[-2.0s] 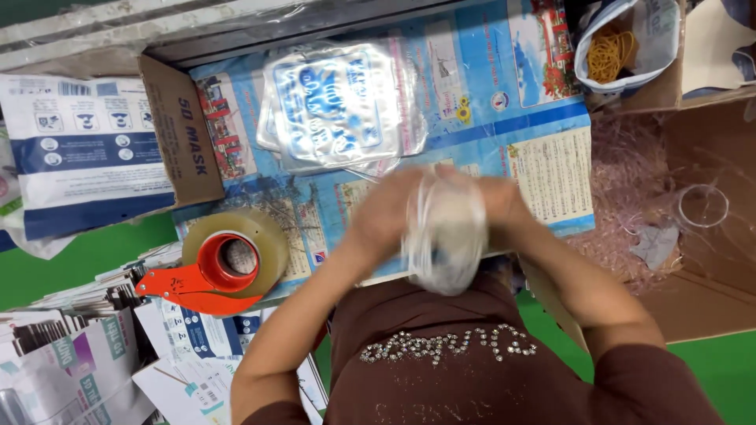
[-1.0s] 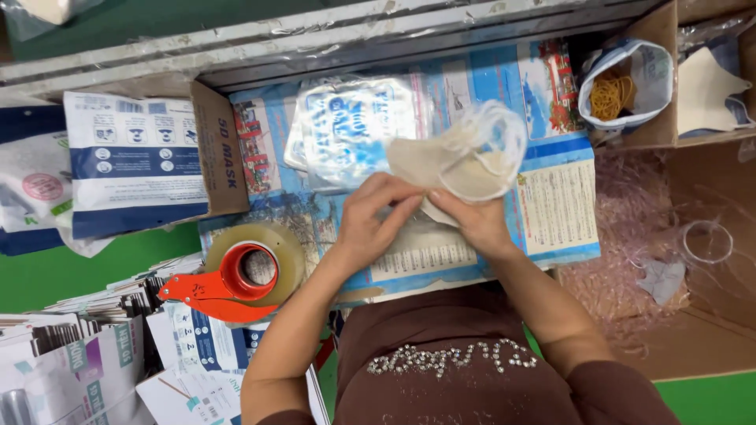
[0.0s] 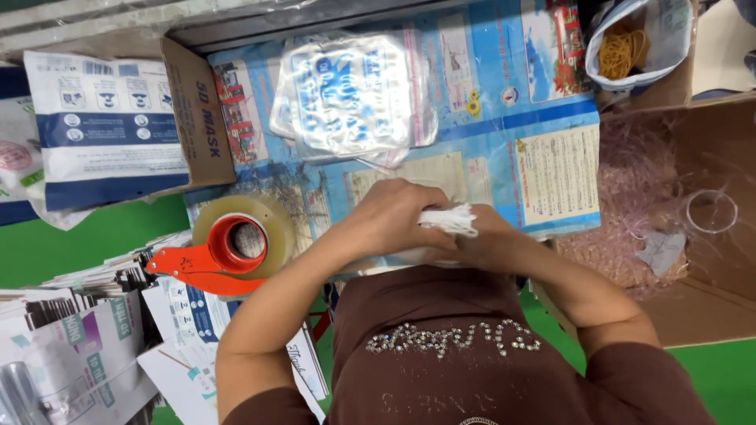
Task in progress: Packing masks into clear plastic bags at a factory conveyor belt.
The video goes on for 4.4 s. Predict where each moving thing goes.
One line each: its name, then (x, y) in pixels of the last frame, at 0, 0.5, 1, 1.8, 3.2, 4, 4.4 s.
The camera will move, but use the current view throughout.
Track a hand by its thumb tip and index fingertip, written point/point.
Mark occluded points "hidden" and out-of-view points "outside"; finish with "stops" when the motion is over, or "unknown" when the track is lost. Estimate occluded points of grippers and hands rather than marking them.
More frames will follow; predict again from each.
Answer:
stack of cream face masks: (445, 224) (440, 195) (450, 233) (453, 227) (466, 260) outside outside
clear plastic bag: (431, 236) (446, 186) (449, 215) (454, 211) (463, 256) outside outside
left hand: (450, 248)/(443, 210) (430, 199)/(403, 201) (448, 216)/(445, 165) (434, 205)/(442, 174) (411, 250)/(405, 243) (444, 146)/(453, 127) (465, 184)/(471, 177)
right hand: (435, 252)/(436, 234) (531, 177)/(552, 176) (465, 184)/(470, 168) outside (507, 235)/(511, 225) (493, 164)/(492, 153) (498, 45)/(505, 16)

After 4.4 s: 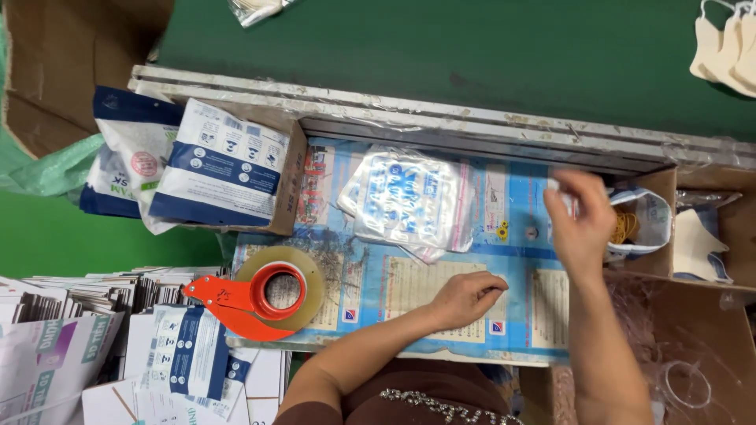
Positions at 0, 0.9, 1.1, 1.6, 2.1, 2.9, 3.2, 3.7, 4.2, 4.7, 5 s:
stack of cream face masks: (726, 50) (726, 50) (688, 13) (611, 31) (503, 261) (506, 284) (487, 295) (488, 331) (512, 192) (511, 218) (521, 251)
clear plastic bag: (411, 198) (411, 198) (411, 198) (411, 198) (411, 198) (411, 198) (411, 198) (411, 198) (403, 191) (413, 192) (426, 259)
left hand: (499, 292)/(504, 287) (497, 298)/(502, 294) (497, 296)/(501, 292) (490, 294)/(495, 276) (467, 288)/(462, 255) (458, 321)/(469, 301) (472, 325)/(479, 296) (463, 331)/(477, 312) (449, 202)/(444, 187) (448, 222)/(451, 213) (469, 276)/(468, 255)
right hand: (550, 193)/(558, 177) (513, 98)/(555, 40) (598, 58)/outside (628, 65)/(631, 34) (509, 307)/(524, 253) (494, 317)/(503, 284) (471, 309)/(479, 281) (473, 323)/(475, 276) (478, 219)/(480, 204) (478, 244)/(482, 224) (478, 277)/(492, 248)

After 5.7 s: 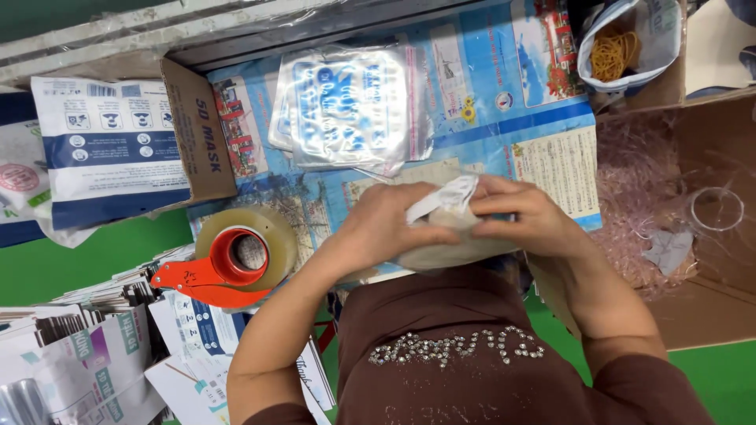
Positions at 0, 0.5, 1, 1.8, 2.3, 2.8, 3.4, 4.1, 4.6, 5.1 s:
stack of cream face masks: (449, 224) (437, 211) (453, 234) (475, 239) (536, 257) (482, 279) (465, 225) outside stops
clear plastic bag: (437, 236) (443, 201) (454, 215) (469, 217) (508, 240) (472, 279) (456, 220) outside stops
left hand: (458, 250)/(454, 211) (435, 206)/(432, 194) (441, 210)/(443, 184) (420, 208)/(437, 198) (446, 221)/(468, 209) (398, 251)/(411, 256) (392, 211)/(391, 201) (489, 207)/(494, 198) (485, 209)/(492, 203) (484, 208)/(489, 202)
right hand: (468, 239)/(455, 222) (524, 175)/(530, 171) (463, 188)/(466, 172) outside (578, 238)/(578, 202) (513, 239)/(508, 239) (546, 168)/(556, 155) (522, 143)/(530, 128) (525, 142)/(529, 134) (514, 144)/(520, 137)

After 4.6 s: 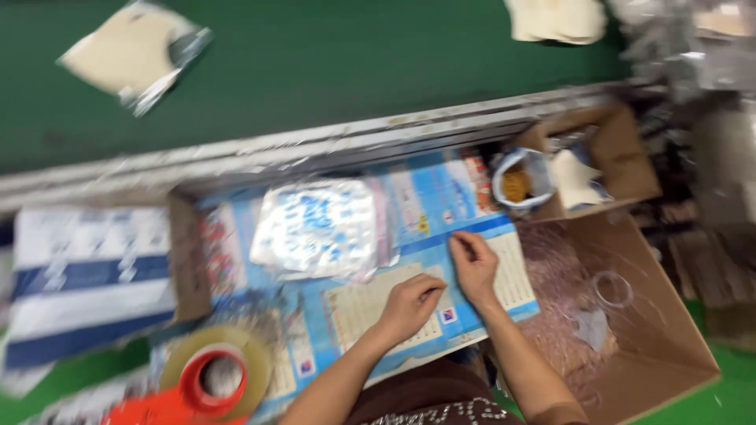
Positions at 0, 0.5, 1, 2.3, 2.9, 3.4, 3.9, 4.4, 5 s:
stack of cream face masks: (555, 20) (555, 20) (555, 20) (438, 246) (433, 261) (454, 259) (467, 288) (427, 191) (446, 231)
clear plastic bag: (327, 227) (327, 227) (327, 227) (327, 227) (327, 227) (327, 227) (327, 227) (321, 213) (355, 253)
left hand: (441, 293)/(445, 287) (440, 292)/(443, 287) (436, 292)/(440, 287) (417, 300)/(385, 240) (401, 330)/(396, 311) (417, 331)/(419, 308) (424, 341)/(440, 308) (358, 213)/(355, 208) (399, 284)/(397, 269)
right hand: (457, 240)/(459, 234) (450, 241)/(453, 235) (390, 168)/(408, 121) (415, 302)/(413, 245) (436, 316)/(429, 267) (417, 313)/(411, 288) (425, 330)/(409, 292) (393, 227)/(392, 208) (405, 277)/(399, 266)

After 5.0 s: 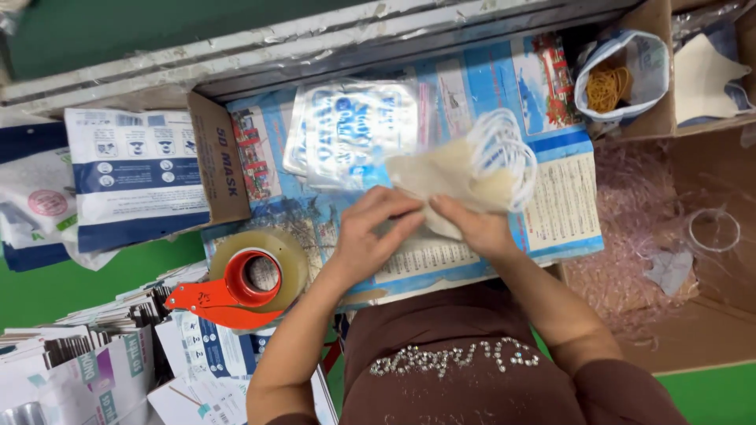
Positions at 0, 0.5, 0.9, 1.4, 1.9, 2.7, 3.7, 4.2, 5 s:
stack of cream face masks: (461, 177) (454, 247) (455, 255) (436, 236) (448, 270) (499, 265) (478, 262) outside outside
clear plastic bag: (372, 177) (431, 255) (449, 252) (445, 220) (446, 256) (503, 247) (477, 260) outside outside
left hand: (417, 220)/(417, 202) (462, 269)/(466, 219) (463, 244)/(452, 231) (434, 235)/(418, 227) (444, 245)/(425, 188) (457, 228)/(476, 207) (415, 255)/(413, 249) (367, 139)/(370, 126) (484, 216)/(491, 207)
right hand: (439, 203)/(436, 190) (440, 253)/(430, 238) (452, 255)/(452, 236) (456, 228)/(464, 205) (436, 198)/(434, 180) (606, 242)/(600, 245) (516, 213)/(523, 202) (485, 178)/(487, 167) (497, 142)/(500, 132)

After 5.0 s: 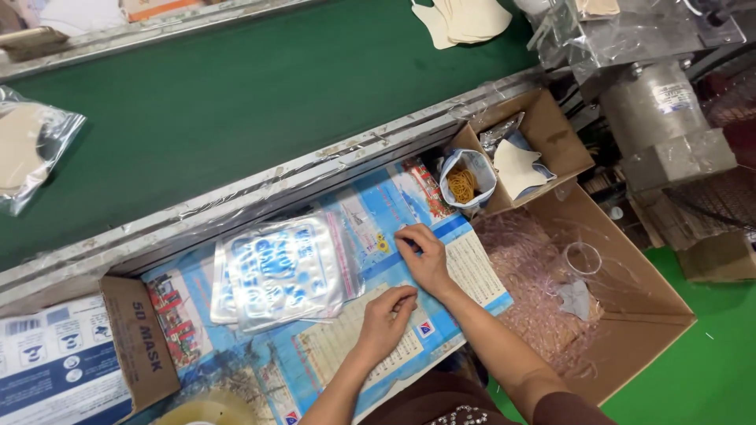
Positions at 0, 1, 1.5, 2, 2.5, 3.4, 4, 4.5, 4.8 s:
stack of cream face masks: (464, 20) (464, 20) (464, 20) (360, 39) (359, 269) (378, 322) (400, 332) (403, 336) (354, 217)
left hand: (412, 300)/(414, 290) (410, 299)/(412, 290) (408, 302)/(411, 293) (410, 306)/(411, 297) (362, 297)/(348, 277) (385, 348)/(378, 326) (393, 353)/(392, 322) (391, 336)/(396, 315) (317, 250)/(304, 240)
right hand: (398, 240)/(398, 233) (395, 243)/(395, 234) (308, 149)/(304, 80) (382, 66)/(380, 49) (401, 300)/(385, 247) (387, 337)/(376, 295) (395, 337)/(381, 305) (395, 328)/(376, 307) (350, 252)/(344, 236)

